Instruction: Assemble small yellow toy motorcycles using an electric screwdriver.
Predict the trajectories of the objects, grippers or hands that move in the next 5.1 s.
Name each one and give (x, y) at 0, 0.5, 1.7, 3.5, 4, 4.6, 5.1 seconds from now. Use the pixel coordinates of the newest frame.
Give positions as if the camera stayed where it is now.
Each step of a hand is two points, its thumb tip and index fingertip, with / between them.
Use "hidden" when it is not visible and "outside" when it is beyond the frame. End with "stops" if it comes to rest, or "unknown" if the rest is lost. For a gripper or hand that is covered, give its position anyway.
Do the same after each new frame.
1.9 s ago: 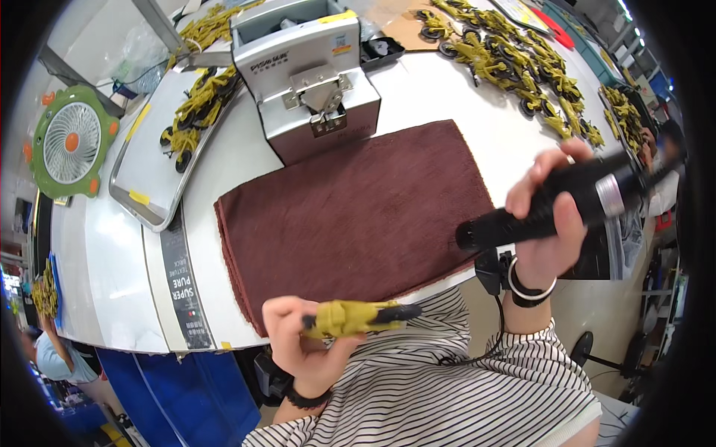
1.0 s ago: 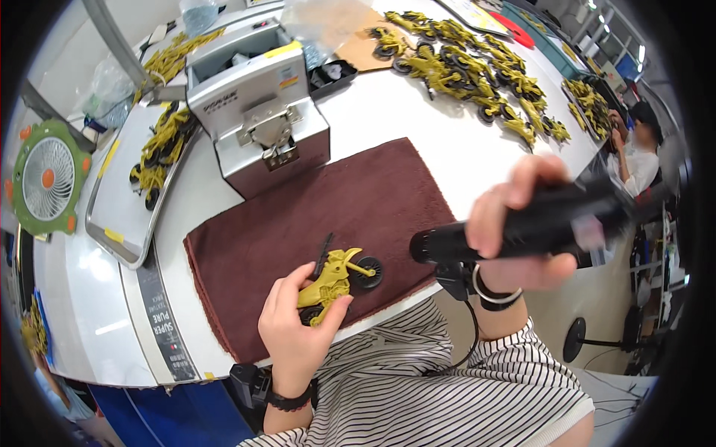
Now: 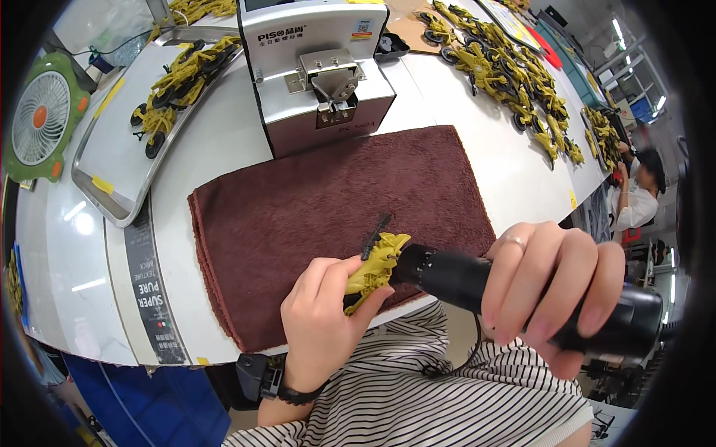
black electric screwdriver: (531, 296) (524, 299) (518, 311) (518, 312) (520, 312) (523, 314) (526, 316)
right hand: (554, 379)/(589, 307) (553, 383)/(576, 318) (550, 393)/(583, 333) (547, 399)/(583, 342) (550, 404)/(587, 344) (555, 402)/(594, 345) (562, 403)/(598, 343)

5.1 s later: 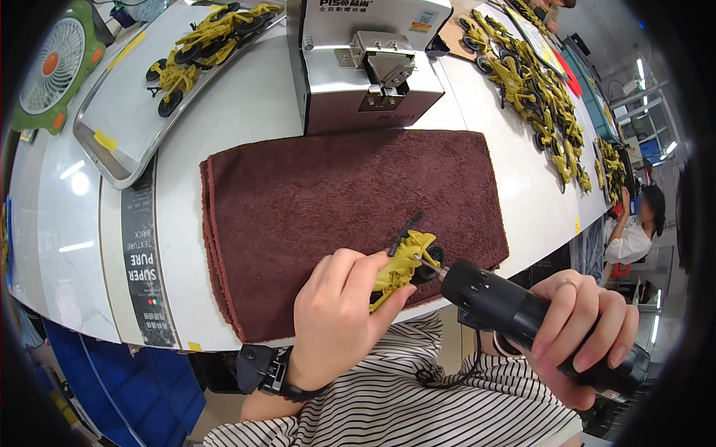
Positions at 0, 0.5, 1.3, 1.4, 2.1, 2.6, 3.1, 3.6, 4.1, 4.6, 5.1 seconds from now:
yellow toy motorcycle: (401, 265) (392, 261) (392, 261) (392, 261) (392, 261) (392, 261) (392, 261) (393, 252) (388, 269) (423, 339) (462, 353)
black electric screwdriver: (545, 326) (559, 336) (565, 335) (564, 331) (564, 322) (561, 285) (560, 281) (574, 243) (571, 250) (465, 153) (470, 164)
left hand: (406, 292)/(380, 260) (429, 312)/(415, 281) (424, 324)/(432, 314) (425, 323)/(431, 316) (373, 353)/(366, 349) outside outside (409, 301)/(417, 225) (407, 286)/(402, 230) (422, 356)/(449, 368) (454, 373)/(476, 337)
right hand: (571, 410)/(607, 356) (610, 396)/(629, 353) (638, 349)/(644, 305) (642, 339)/(644, 295) (631, 318)/(628, 286) (596, 306)/(602, 271) (597, 297)/(597, 267) (619, 244)/(604, 199) (607, 251)/(594, 209) (501, 166)/(497, 128) (451, 392)/(465, 329)

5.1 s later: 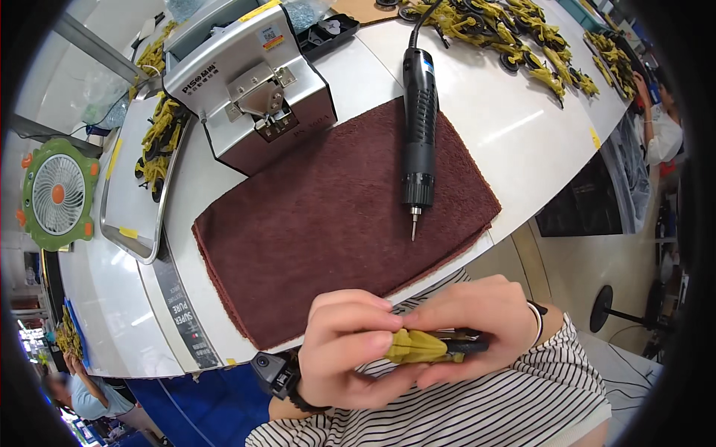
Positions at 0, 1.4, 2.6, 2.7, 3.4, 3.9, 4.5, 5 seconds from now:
yellow toy motorcycle: (412, 345) (435, 360) (444, 346) (445, 347) (393, 337) (325, 281) (333, 285) (335, 280)
black electric screwdriver: (420, 126) (420, 126) (420, 126) (420, 126) (420, 126) (420, 126) (430, 130) (455, 103)
left hand: (424, 363)/(387, 335) (442, 397)/(427, 326) (436, 369)/(425, 334) (443, 371)/(427, 331) (400, 351)/(379, 327) (356, 311)/(322, 270) (404, 307)/(369, 268) (403, 298)/(361, 263)
right hand: (418, 384)/(408, 321) (435, 381)/(436, 345) (444, 374)/(441, 326) (442, 375)/(441, 328) (406, 351)/(396, 317) (380, 245)/(396, 228) (407, 110)/(452, 115) (443, 75)/(432, 80)

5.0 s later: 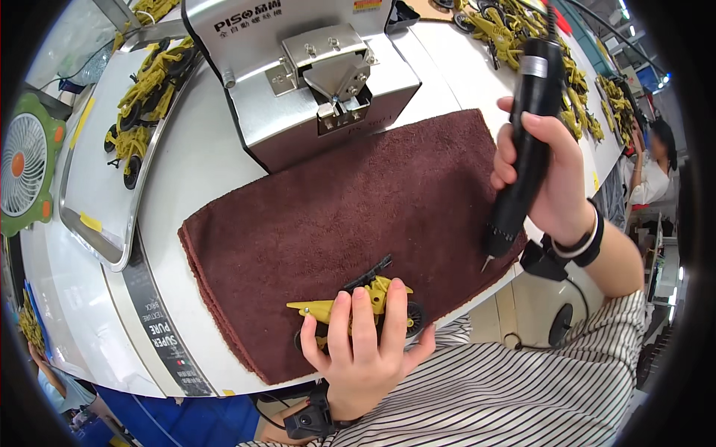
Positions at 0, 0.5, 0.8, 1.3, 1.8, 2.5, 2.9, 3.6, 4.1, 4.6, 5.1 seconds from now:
yellow toy motorcycle: (358, 306) (356, 303) (357, 300) (357, 301) (352, 302) (358, 300) (368, 294) (364, 296) (369, 291) (360, 303) (365, 407)
black electric screwdriver: (528, 145) (528, 83) outside outside (482, 348) (425, 373) (407, 364) (394, 377) outside (603, 255) (588, 233)
left hand: (427, 324)/(391, 291) (423, 327)/(391, 292) (417, 332)/(393, 288) (413, 335)/(396, 288) (396, 317)/(392, 292) (394, 321)/(396, 304) (422, 319)/(396, 316) (402, 318)/(400, 297) (418, 323)/(401, 299) (429, 348)/(385, 294) (376, 368)/(331, 439)

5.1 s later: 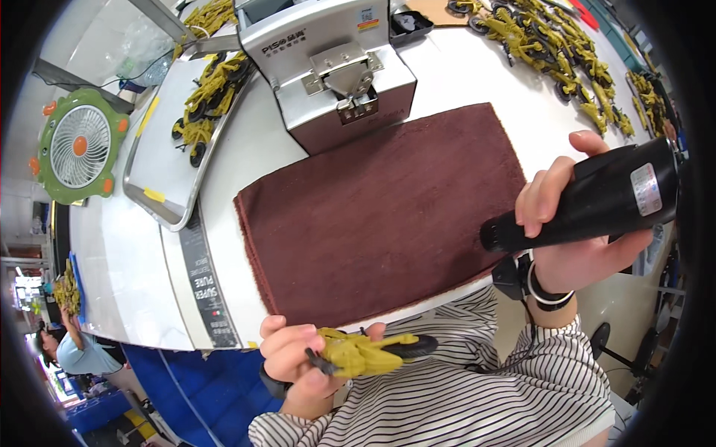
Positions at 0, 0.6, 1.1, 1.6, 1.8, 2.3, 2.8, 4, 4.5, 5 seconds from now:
yellow toy motorcycle: (360, 353) (364, 375) (397, 279) (397, 278) (398, 278) (397, 276) (401, 275) (403, 276) stops
black electric screwdriver: (582, 203) (574, 222) (585, 222) (584, 225) (583, 225) (566, 294) (550, 292) (544, 298) (538, 304) (527, 311)
left hand: (382, 328)/(317, 364) (384, 334)/(353, 406) (405, 300)/(391, 282) (406, 300)/(389, 285) (405, 301)/(388, 286) (406, 297)/(408, 266) (407, 296)/(412, 265) (410, 298)/(415, 264) (412, 297)/(400, 263) unknown
right hand: (657, 239)/(581, 121) (652, 267)/(567, 132) (653, 269)/(574, 137) (654, 276)/(585, 144) (654, 275)/(584, 143) (611, 338)/(625, 259) (591, 333)/(608, 256) (618, 367)/(605, 267) (589, 324)/(587, 311) (547, 375)/(560, 331)

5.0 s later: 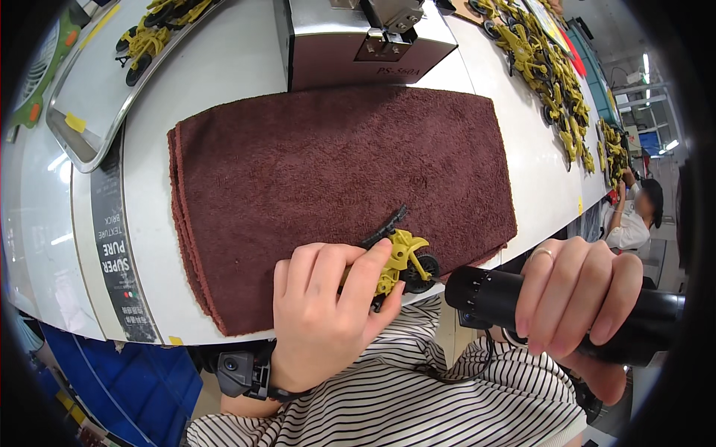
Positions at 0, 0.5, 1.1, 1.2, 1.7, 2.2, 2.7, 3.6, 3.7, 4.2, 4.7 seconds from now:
yellow toy motorcycle: (382, 263) (382, 262) (385, 262) (382, 261) (391, 263) (384, 260) (386, 262) (374, 348) (363, 372) (374, 270) (377, 268)
black electric screwdriver: (565, 310) (591, 318) (547, 281) (539, 280) (551, 286) (531, 275) (539, 273) (589, 291) (588, 296) (579, 315) (523, 330)
right hand: (590, 366)/(601, 326) (638, 368)/(649, 320) (618, 374)/(636, 253) (608, 378)/(626, 250) (598, 393)/(615, 263) (603, 384)/(608, 258) (607, 396)/(629, 225) unknown

